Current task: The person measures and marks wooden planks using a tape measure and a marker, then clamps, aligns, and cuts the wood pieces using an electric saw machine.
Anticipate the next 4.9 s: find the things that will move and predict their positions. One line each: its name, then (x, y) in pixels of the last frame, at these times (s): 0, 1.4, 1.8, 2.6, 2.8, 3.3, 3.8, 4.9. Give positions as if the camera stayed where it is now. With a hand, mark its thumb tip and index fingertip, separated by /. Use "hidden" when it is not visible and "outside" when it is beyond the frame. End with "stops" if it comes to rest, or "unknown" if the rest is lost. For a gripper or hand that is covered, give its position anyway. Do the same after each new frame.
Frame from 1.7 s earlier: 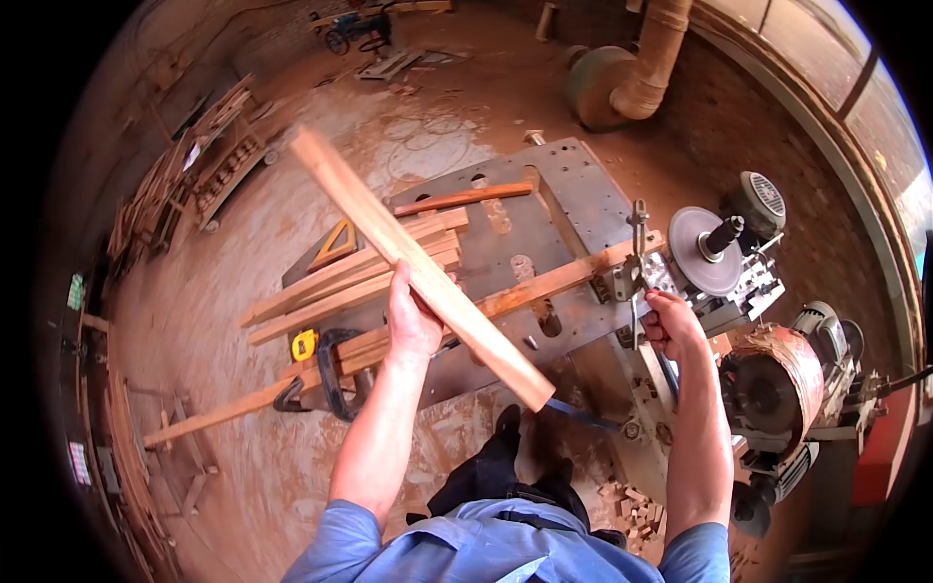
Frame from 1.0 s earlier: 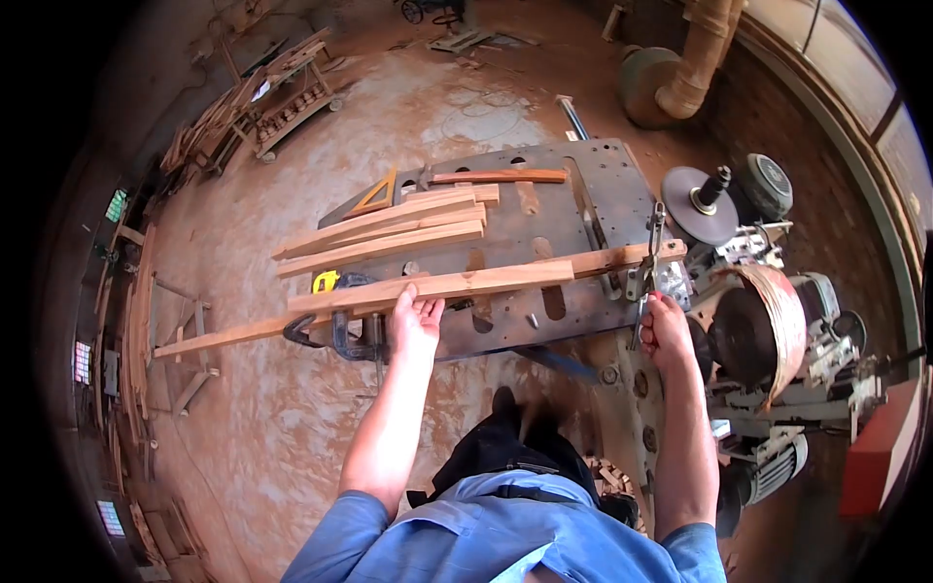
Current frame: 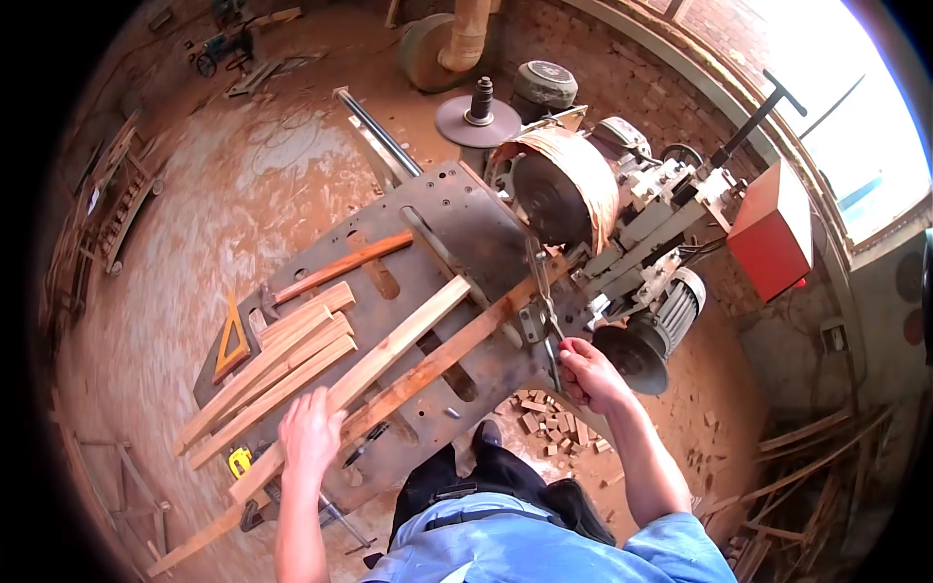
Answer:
light wooden plank: (354, 382) (463, 336) (451, 327) (425, 282) (415, 265) (384, 216) (363, 189) (254, 218)
toggle clamp with red handle: (548, 309) (558, 312) (547, 297) (506, 241) (489, 218) (447, 172) (419, 138) (405, 113)
perforated metal sliding saw table: (401, 318) (422, 299) (425, 281) (380, 227) (367, 209) (353, 164) (339, 137) (296, 151)
left hand: (340, 415)/(323, 394) (473, 347)/(457, 323) (465, 356)/(440, 311) (427, 296)/(407, 255) (413, 275)/(394, 235) (381, 221)/(365, 188) (359, 185)/(349, 158) (227, 197)/(225, 184)
right hand: (561, 350)/(562, 354) (567, 367)/(577, 352) (553, 354)/(564, 343) (514, 288)/(525, 282) (495, 259)/(504, 261) (446, 202)/(457, 203) (415, 161)/(426, 165) (408, 129)/(414, 130)

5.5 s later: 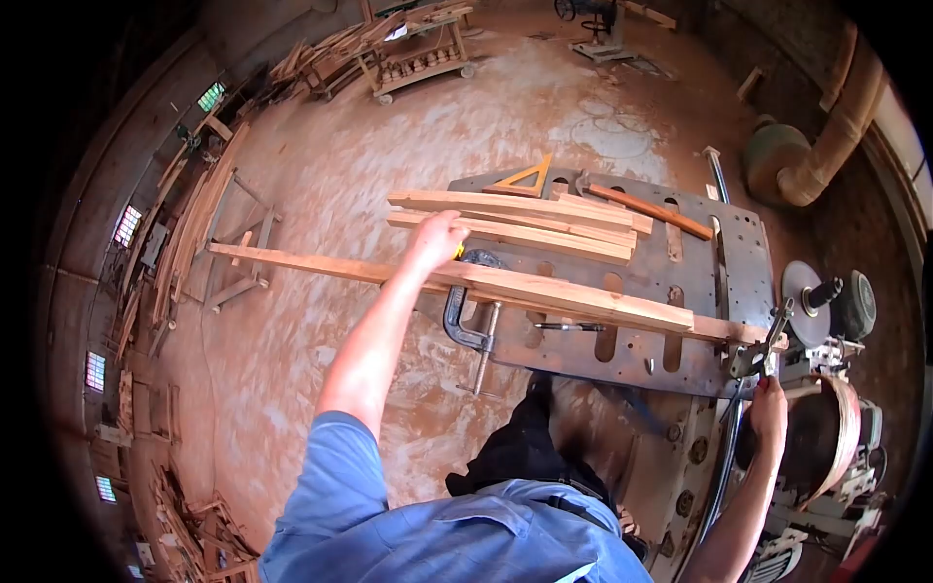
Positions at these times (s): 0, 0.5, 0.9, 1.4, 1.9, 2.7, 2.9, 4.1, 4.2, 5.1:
yellow tape measure: (458, 249) (433, 333) (432, 325) (356, 286) (463, 461) (336, 331) (347, 334) (363, 335) stops
toggle clamp with red handle: (771, 347) (759, 462) (757, 477) (745, 495) stops
perforated metal sliding saw table: (620, 277) (594, 365) (617, 378) (606, 355) stops
left hand: (465, 229)/(455, 212) (417, 343)/(432, 313) (431, 339)/(439, 318) (354, 273)/(380, 267) (480, 487)/(494, 454) (348, 343)/(351, 340) (351, 342)/(354, 337) stops
right hand: (762, 385)/(764, 381) (743, 499)/(753, 486) (737, 515)/(747, 507) (713, 507)/(732, 492) (493, 491)/(494, 466) (686, 441)/(691, 427) (688, 438)/(693, 423) (697, 440)/(696, 432) (699, 438)/(697, 432) (694, 438)/(687, 443)

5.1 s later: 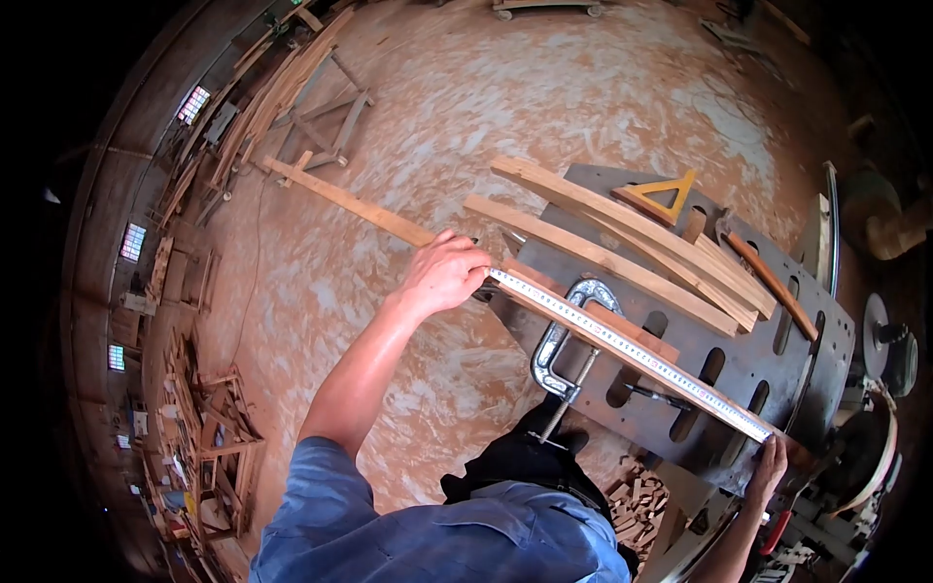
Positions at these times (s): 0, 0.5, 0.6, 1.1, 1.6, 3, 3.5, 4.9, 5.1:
yellow tape measure: (466, 262) (472, 262) (472, 262) (472, 261) (471, 255) (470, 263) (468, 264) (652, 235) (636, 172)
left hand: (483, 271)/(484, 266) (488, 272)/(493, 265) (489, 272)/(490, 270) (487, 274)/(490, 270) (479, 268)/(478, 263) (487, 273)/(487, 270) (487, 273)/(487, 268) (667, 246)/(654, 239) (649, 165)/(638, 164)
right hand: (773, 436)/(764, 438) (771, 437)/(762, 438) (771, 436)/(762, 438) (770, 437)/(762, 436) (766, 435)/(760, 434) (767, 436)/(763, 430) (770, 435)/(762, 432) (734, 446)/(730, 437) (738, 504)/(738, 495)

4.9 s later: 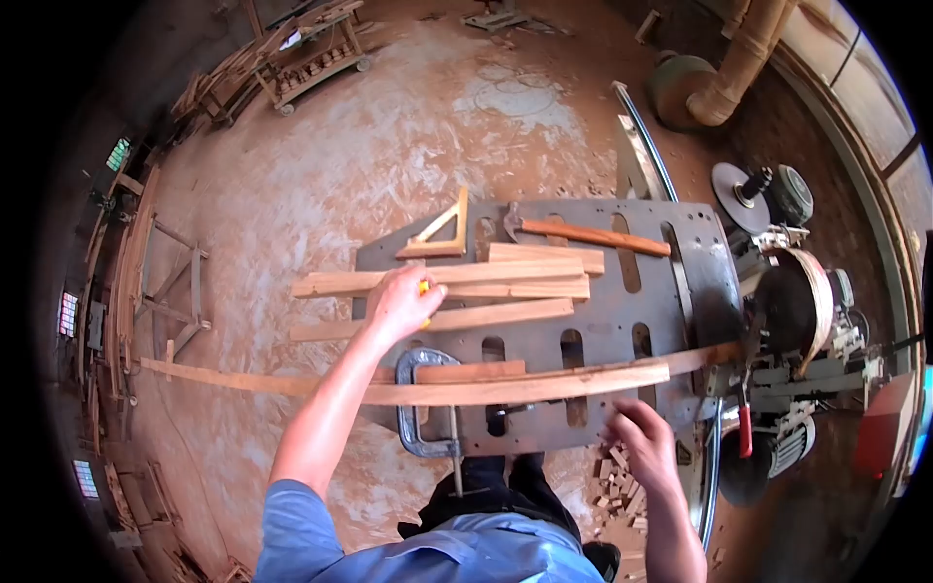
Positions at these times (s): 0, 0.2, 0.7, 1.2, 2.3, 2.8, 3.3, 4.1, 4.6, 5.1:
light wooden plank: (503, 392) (503, 392) (503, 392) (524, 363) (472, 408) (419, 421) (465, 436) (521, 438) (520, 450) (507, 466)
yellow tape measure: (424, 290) (397, 235) (377, 263) (375, 250) stops
left hand: (443, 290)/(433, 288) (406, 220)/(398, 223) (393, 234)/(383, 229) (513, 416)/(518, 366) (503, 515)/(483, 491) (454, 556)/(439, 527) outside/(489, 549) (563, 547)/(543, 526) (552, 559)/(532, 537) (517, 576)/(496, 557)
right hand: (615, 417)/(610, 408) (670, 448)/(666, 440) (730, 502)/(726, 498) (874, 506)/(870, 504) (887, 445)/(885, 440) (888, 471)/(886, 466) (888, 452)/(888, 451) (891, 438)/(892, 428) (885, 427)/(889, 418) (891, 426)/(898, 411)

